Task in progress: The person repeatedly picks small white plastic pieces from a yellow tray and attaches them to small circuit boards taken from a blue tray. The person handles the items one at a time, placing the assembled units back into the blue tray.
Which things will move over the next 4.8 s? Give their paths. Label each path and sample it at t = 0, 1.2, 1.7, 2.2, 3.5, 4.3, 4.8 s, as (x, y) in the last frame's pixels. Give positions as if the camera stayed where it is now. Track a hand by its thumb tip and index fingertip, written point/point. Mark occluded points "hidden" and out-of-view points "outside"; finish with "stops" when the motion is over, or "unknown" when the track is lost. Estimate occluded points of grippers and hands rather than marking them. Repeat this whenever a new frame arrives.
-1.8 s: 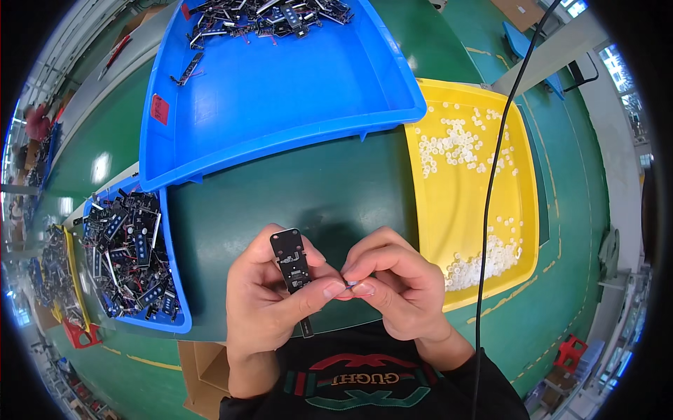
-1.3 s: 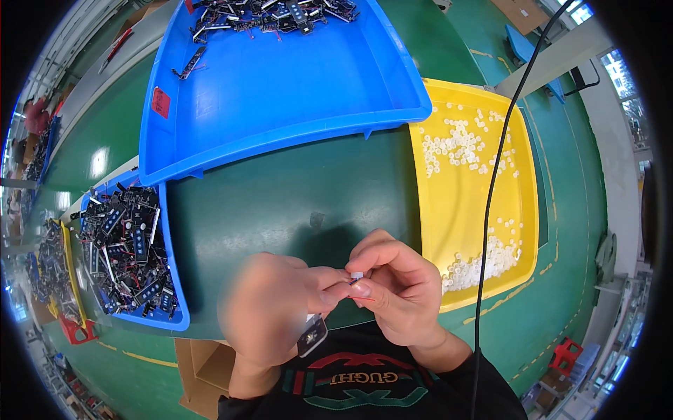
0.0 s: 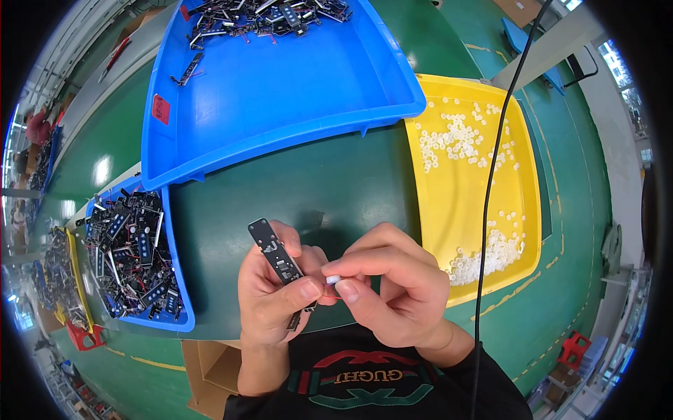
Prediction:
bunch of black circuit boards: (269, 16) (269, 16) (269, 16) (275, 14) (269, 76) stops
left hand: (314, 285)/(289, 245) (128, 311)/(120, 303) (91, 186)/(89, 165) outside outside (300, 2)/outside (303, 14)/(288, 15)
right hand: (336, 284)/(329, 263) (427, 236)/(425, 227) (454, 243)/(446, 234) (434, 248)/(430, 239) (439, 264)/(437, 241) (437, 256)/(431, 240) (433, 260)/(435, 246)

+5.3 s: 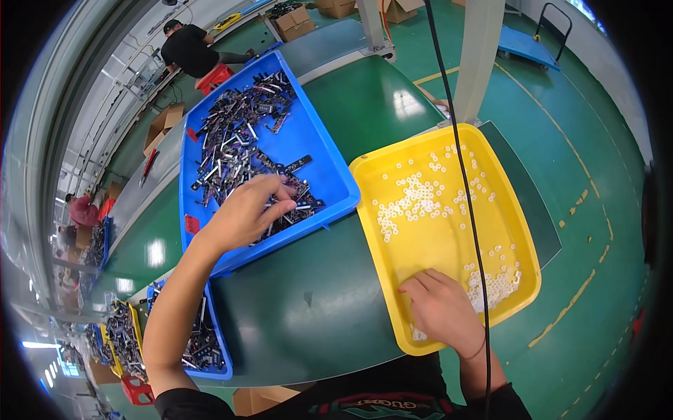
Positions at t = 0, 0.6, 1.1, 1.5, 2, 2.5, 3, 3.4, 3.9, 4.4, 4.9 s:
black circuit board with wires: hidden hidden (274, 176) (260, 259) (304, 285) (286, 284) (281, 291) (281, 284) (269, 279) (270, 281) (299, 272)
small white plastic cap: hidden hidden hidden hidden hidden (334, 319) (310, 314) (311, 307) (303, 309) (299, 310) (312, 307)
left hand: (292, 206)/(283, 203) (295, 219)/(295, 218) (276, 183)/(276, 186) (231, 265)/(249, 259) (307, 307)/(313, 301) (281, 301)/(265, 261) (287, 312)/(257, 272) (304, 312)/(265, 273) (277, 313)/(254, 268) (289, 313)/(253, 269) (301, 311)/(277, 267)

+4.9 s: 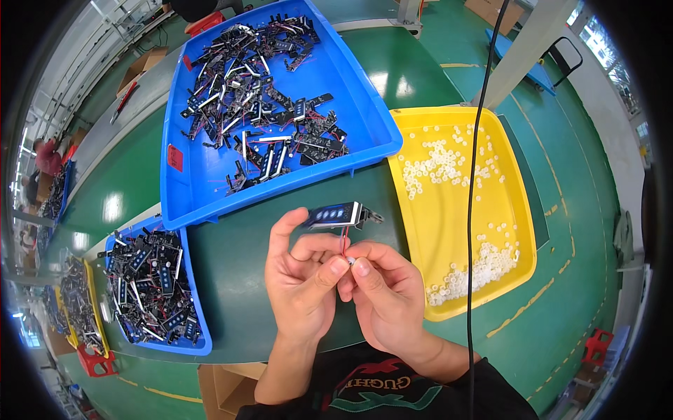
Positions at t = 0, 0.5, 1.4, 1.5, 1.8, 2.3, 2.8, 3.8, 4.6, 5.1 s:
black circuit board with wires: (336, 215) (317, 216) hidden hidden hidden hidden hidden hidden hidden hidden
black circuit board with wires: hidden hidden hidden hidden hidden hidden hidden (291, 221) (326, 251) (162, 282)
left hand: (339, 264)/(302, 209) (328, 263)/(280, 217) (114, 274)/(109, 267) (115, 268)/(110, 261) (219, 179)/(209, 170) (263, 156)/(260, 144) (289, 153)/(285, 134) (324, 235)/(284, 183) (364, 270)/(324, 219) (180, 275)/(165, 259)
right hand: (361, 267)/(345, 254) (351, 288)/(337, 260) (440, 233)/(427, 199) (439, 231)/(424, 196) (435, 230)/(426, 202) (429, 230)/(428, 221) (428, 228)/(429, 225) (389, 284)/(394, 262) (379, 289)/(383, 274) (440, 241)/(437, 215)

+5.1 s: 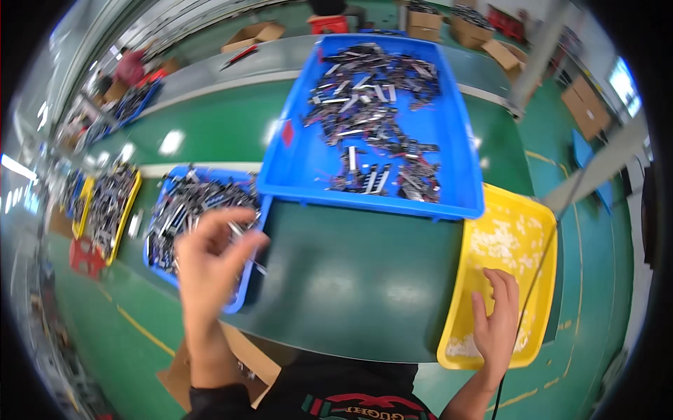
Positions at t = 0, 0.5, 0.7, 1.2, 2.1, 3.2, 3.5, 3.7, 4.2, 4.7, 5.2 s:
black circuit board with wires: hidden hidden hidden hidden (352, 135) (403, 259) (407, 263) (411, 268) (411, 278) (411, 285) (414, 292)
small white plastic cap: hidden hidden hidden hidden hidden (422, 299) (425, 299) (433, 294) (431, 296) (428, 303) (425, 315)
left hand: (263, 235)/(253, 215) (175, 196)/(171, 194) (195, 185)/(187, 174) (350, 164)/(338, 142) (366, 154)/(354, 130) (402, 265)/(388, 239) (407, 277)/(393, 247) (412, 284)/(395, 252) (422, 288)/(390, 257) (421, 293)/(386, 268) (425, 300)/(397, 272)
right hand: (475, 301)/(481, 279) (470, 306)/(476, 283) (470, 298)/(475, 268) (471, 298)/(472, 287) (481, 296)/(483, 288) (423, 309)/(427, 292) (427, 309)/(430, 290) (433, 309)/(437, 289) (430, 308)/(436, 289) (414, 305)/(434, 298) (418, 309)/(434, 304)

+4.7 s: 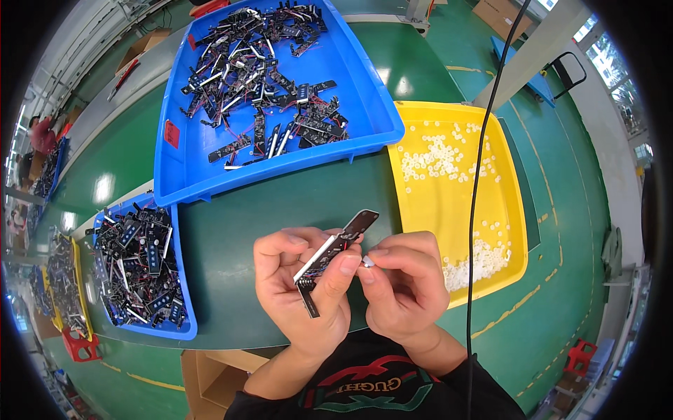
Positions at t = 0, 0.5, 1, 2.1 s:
black circuit board with wires: (333, 250) (342, 256) (266, 255) hidden
small white plastic cap: (368, 261) (368, 278) (293, 269) hidden
left hand: (349, 256)/(296, 240) (360, 261)/(312, 239) (274, 262)/(247, 246) (77, 247)/(88, 256)
right hand: (354, 269)/(372, 254) (359, 273)/(373, 263) (413, 243)/(411, 231) (429, 226)/(420, 202)

